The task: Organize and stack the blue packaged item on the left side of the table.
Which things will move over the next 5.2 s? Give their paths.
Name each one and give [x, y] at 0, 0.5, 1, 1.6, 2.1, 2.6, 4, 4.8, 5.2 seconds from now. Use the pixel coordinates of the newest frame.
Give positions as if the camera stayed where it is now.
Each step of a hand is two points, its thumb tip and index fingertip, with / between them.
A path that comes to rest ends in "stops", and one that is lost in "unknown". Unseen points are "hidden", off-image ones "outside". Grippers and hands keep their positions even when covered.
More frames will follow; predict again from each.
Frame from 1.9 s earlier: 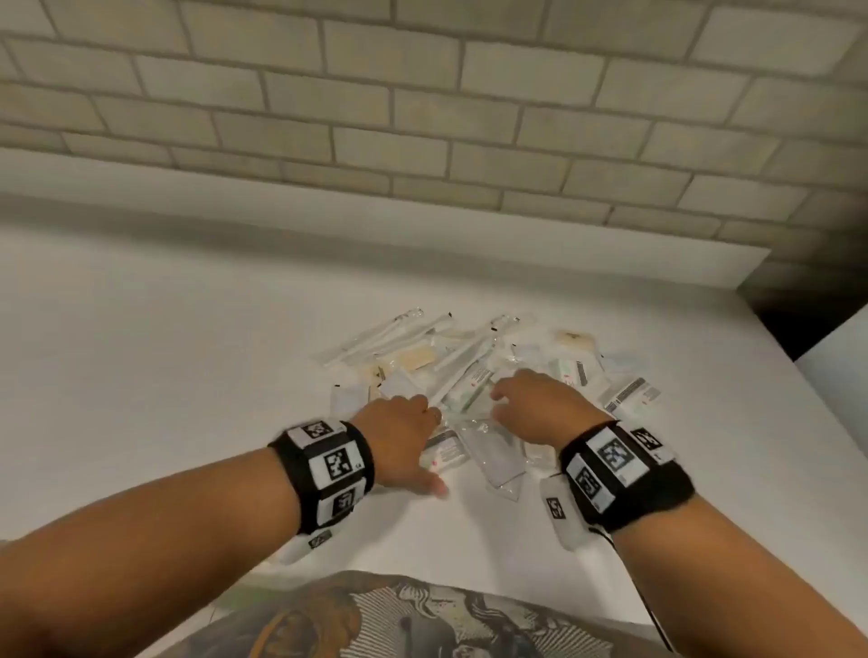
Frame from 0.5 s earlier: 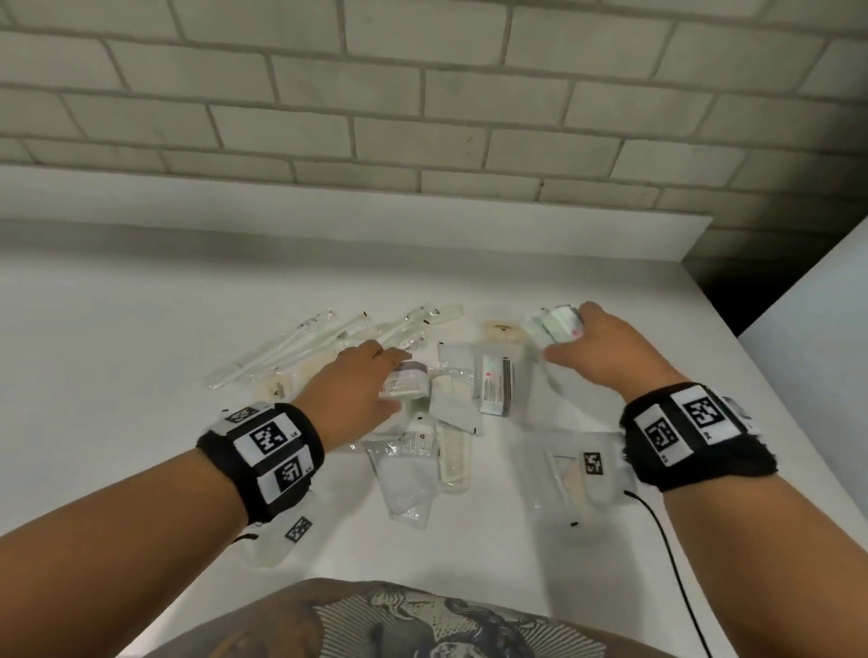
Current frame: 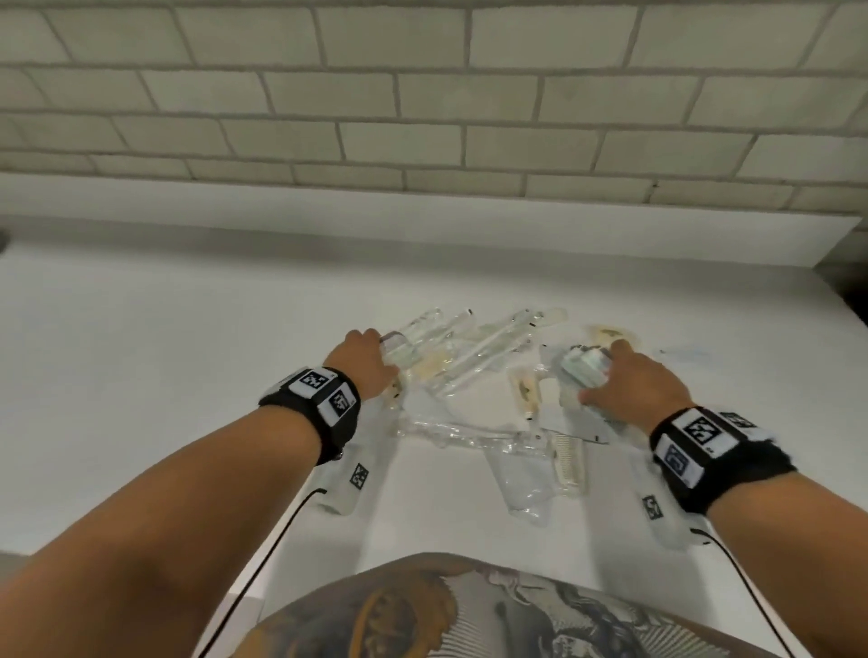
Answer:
teal wet wipes pack: [393, 347] [342, 353] [366, 396] [333, 366] [335, 385] [363, 399] [371, 408] stops
teal wet wipes pack: [585, 365] [347, 439] [439, 383] [341, 424] [360, 403] [332, 431] stops
teal wet wipes pack: hidden hidden hidden hidden hidden hidden hidden [387, 346] [371, 353]
left hand: [394, 367]/[378, 347] [337, 374]/[326, 350] [356, 422]/[360, 380] [322, 351]/[324, 351] [320, 368]/[332, 367] [336, 406]/[343, 377] [361, 406]/[374, 375] [361, 412]/[378, 373] [362, 413]/[379, 374]
right hand: [582, 395]/[609, 361] [369, 452]/[356, 423] [468, 417]/[468, 354] [354, 436]/[372, 422] [380, 423]/[392, 402] [376, 367]/[377, 352] [422, 322]/[420, 306] [399, 340]/[401, 325] [416, 332]/[411, 324]

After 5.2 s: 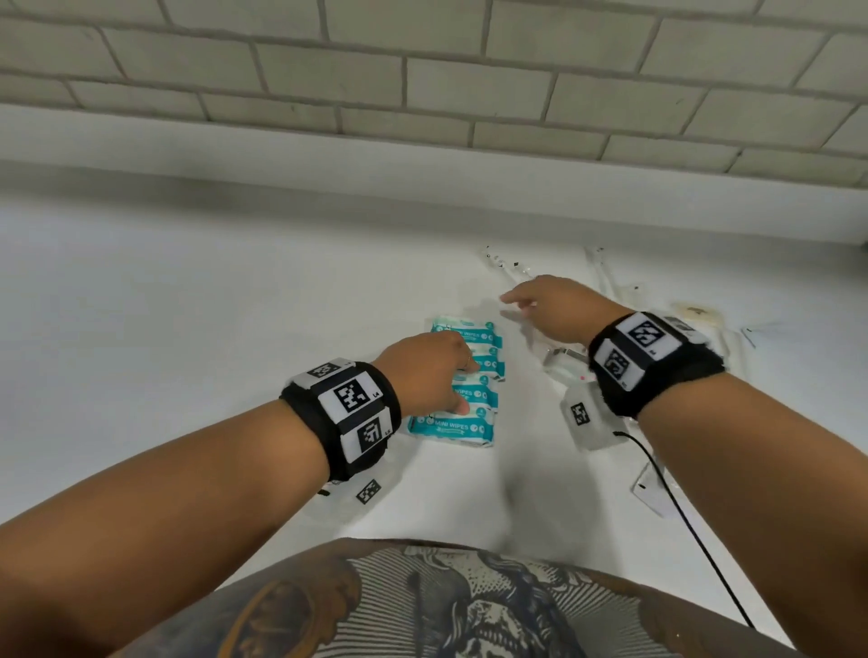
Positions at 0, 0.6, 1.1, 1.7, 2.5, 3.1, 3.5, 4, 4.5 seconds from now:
teal wet wipes pack: [475, 396] [475, 396] [475, 396] [481, 397] [430, 264] [426, 256] [414, 255] [414, 255] [412, 248]
teal wet wipes pack: [452, 427] [452, 427] [452, 427] [465, 428] [415, 281] [412, 274] stops
teal wet wipes pack: [484, 365] [482, 363] [482, 365] [489, 368] [439, 247] [433, 238] [420, 235] [420, 235] [416, 228]
teal wet wipes pack: [467, 334] [467, 334] [467, 334] [477, 336] [420, 217] [418, 207] stops
teal wet wipes pack: [567, 364] [563, 387] [497, 296] [461, 309] [409, 193] [412, 184] stops
left hand: [472, 402]/[477, 357] [487, 385]/[478, 333] [486, 384]/[478, 335] [476, 441]/[485, 336] [429, 287]/[432, 229] [424, 275]/[436, 216] [404, 137]/[422, 198] [379, 163]/[397, 201] [383, 166]/[420, 200]
right hand: [518, 310]/[504, 301] [569, 358]/[563, 371] [507, 310]/[503, 276] [487, 309]/[472, 302] [433, 227]/[425, 226] [425, 211]/[426, 211] [451, 187]/[448, 209] [458, 197]/[452, 224] [441, 203]/[424, 223]

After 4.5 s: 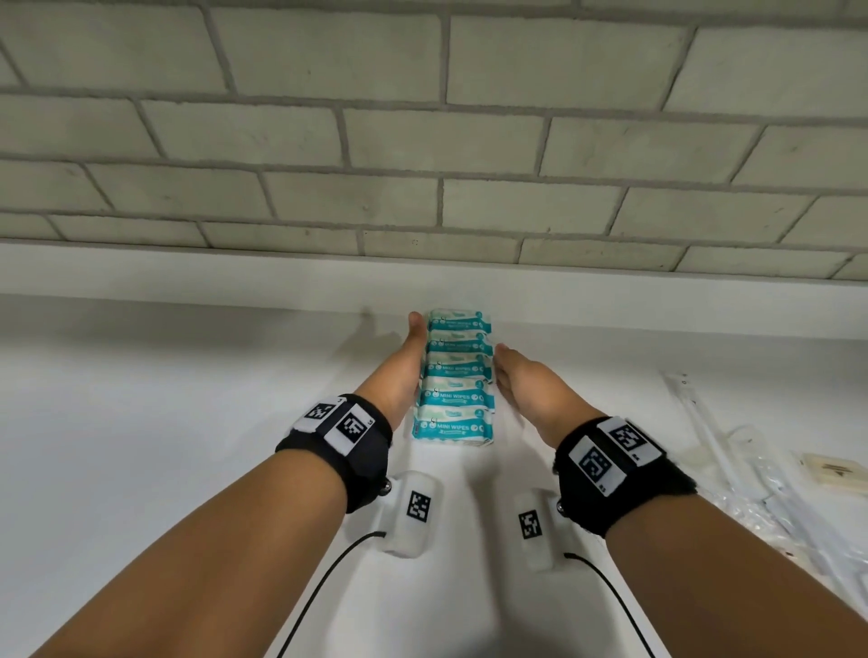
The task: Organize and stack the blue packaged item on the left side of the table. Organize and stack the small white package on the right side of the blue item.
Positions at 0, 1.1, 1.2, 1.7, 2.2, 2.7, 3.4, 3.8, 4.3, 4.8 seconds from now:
teal wet wipes pack: [453, 427] [452, 423] [451, 425] [435, 415] stops
bunch of small white sachets: hidden hidden hidden hidden [748, 585] [773, 583] outside outside outside [819, 589]
left hand: [421, 309]/[466, 342] [436, 333]/[465, 357] [455, 340]/[463, 357] [546, 456]/[523, 405] [721, 570]/[677, 557] [785, 622]/[702, 526] outside outside outside [849, 599]/[760, 507]
right hand: [492, 344]/[470, 366] [472, 447]/[474, 367] [471, 442]/[470, 373] [548, 514]/[520, 477] outside outside/[803, 557] outside outside outside outside

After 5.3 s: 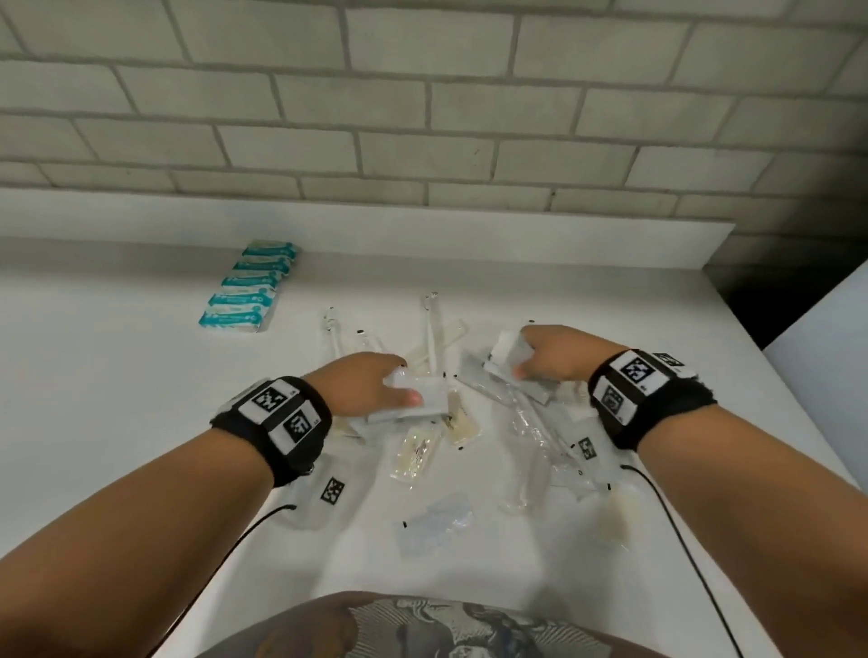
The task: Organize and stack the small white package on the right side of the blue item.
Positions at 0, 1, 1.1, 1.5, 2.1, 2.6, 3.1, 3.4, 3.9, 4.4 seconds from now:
bunch of small white sachets: [415, 397] [399, 310] [389, 297] [409, 294] [377, 316] [362, 305] [382, 338] [351, 323] [345, 283] [378, 329]
left hand: [422, 396]/[405, 379] [397, 309]/[399, 299] [396, 285]/[405, 278] [406, 270]/[434, 273] [406, 342]/[418, 311] [392, 330]/[396, 301] [401, 334]/[419, 347] [362, 309]/[347, 300] [341, 283]/[323, 257] [387, 331]/[412, 320]
right hand: [516, 370]/[521, 348] [469, 266]/[479, 247] [460, 249]/[471, 230] [407, 274]/[410, 283] [443, 325]/[387, 283] [401, 369]/[423, 346] [406, 311]/[409, 292] [411, 368]/[401, 350] [411, 311]/[405, 306] [423, 286]/[452, 255]

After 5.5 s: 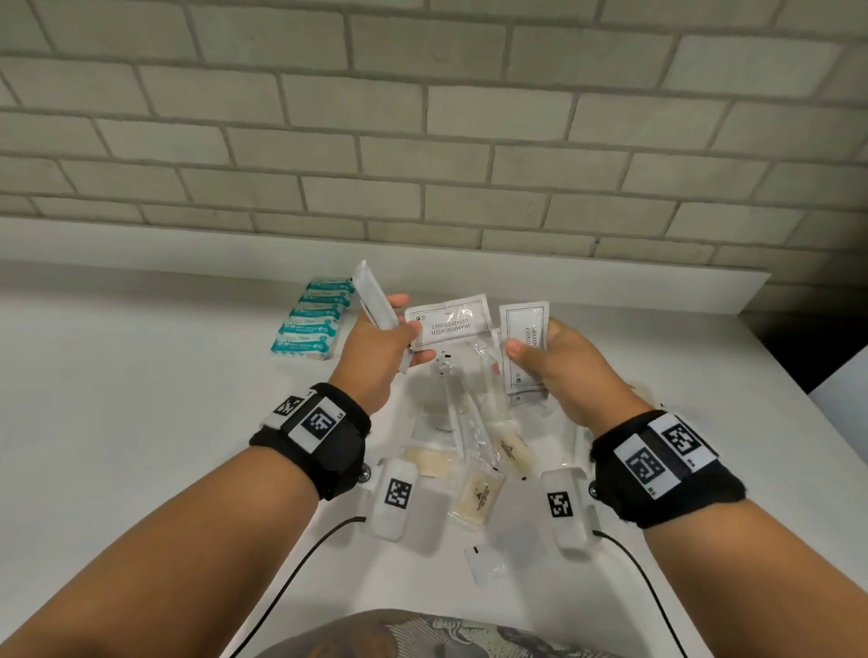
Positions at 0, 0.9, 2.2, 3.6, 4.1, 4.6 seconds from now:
bunch of small white sachets: [448, 322] [462, 366] [493, 360] [406, 357] [377, 356] [379, 369]
left hand: [416, 326]/[409, 304] [445, 337]/[474, 355] [447, 383]/[440, 363] [426, 350]/[446, 338] [410, 361]/[421, 359] [415, 328]/[430, 339]
right hand: [506, 337]/[499, 328] [488, 371]/[488, 350] [521, 321]/[532, 303] [421, 369]/[447, 271] [380, 420]/[383, 275] [375, 410]/[358, 290]

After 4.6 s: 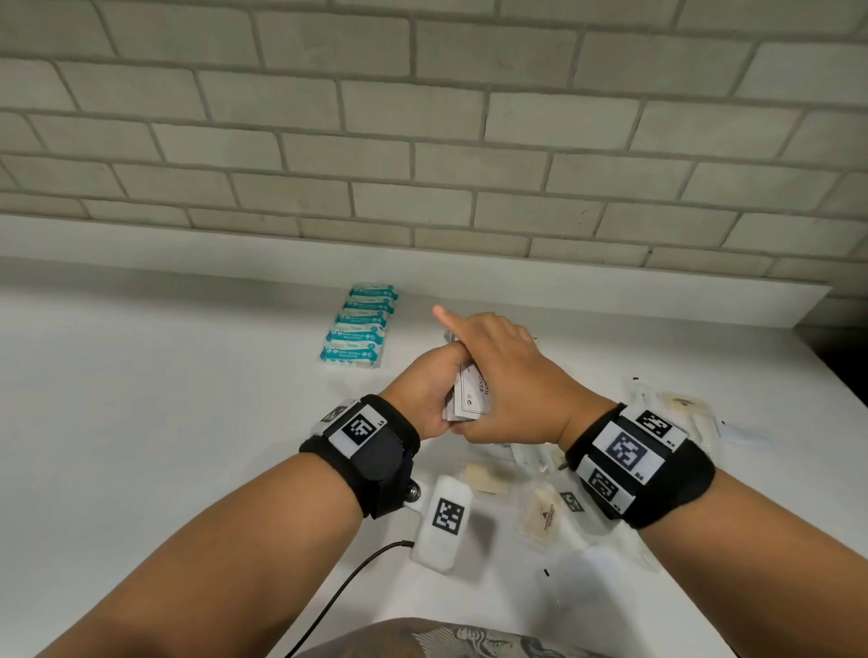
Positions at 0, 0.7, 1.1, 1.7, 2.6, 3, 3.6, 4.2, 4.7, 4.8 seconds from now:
bunch of small white sachets: [467, 387] [425, 410] [413, 430] [424, 385] [440, 296] stops
small clear plastic packet: [579, 581] [579, 581] [579, 581] [579, 581] [579, 581] [579, 581] [579, 581] [579, 581] [569, 537] [578, 523]
left hand: [487, 342]/[504, 354] [408, 387]/[390, 373] [401, 447]/[407, 406] [411, 392]/[409, 364] [417, 291]/[419, 285] [413, 293]/[408, 298] [458, 319]/[455, 330] [505, 445]/[498, 434] [514, 460]/[493, 442] [522, 449]/[503, 436]
right hand: [451, 427]/[437, 303] [437, 416]/[442, 420] [420, 467]/[424, 413] [439, 397]/[435, 376] [451, 292]/[435, 281] [463, 296]/[450, 288] [514, 332]/[508, 339] [570, 461]/[567, 466] [590, 541]/[573, 528] [599, 515]/[585, 512]

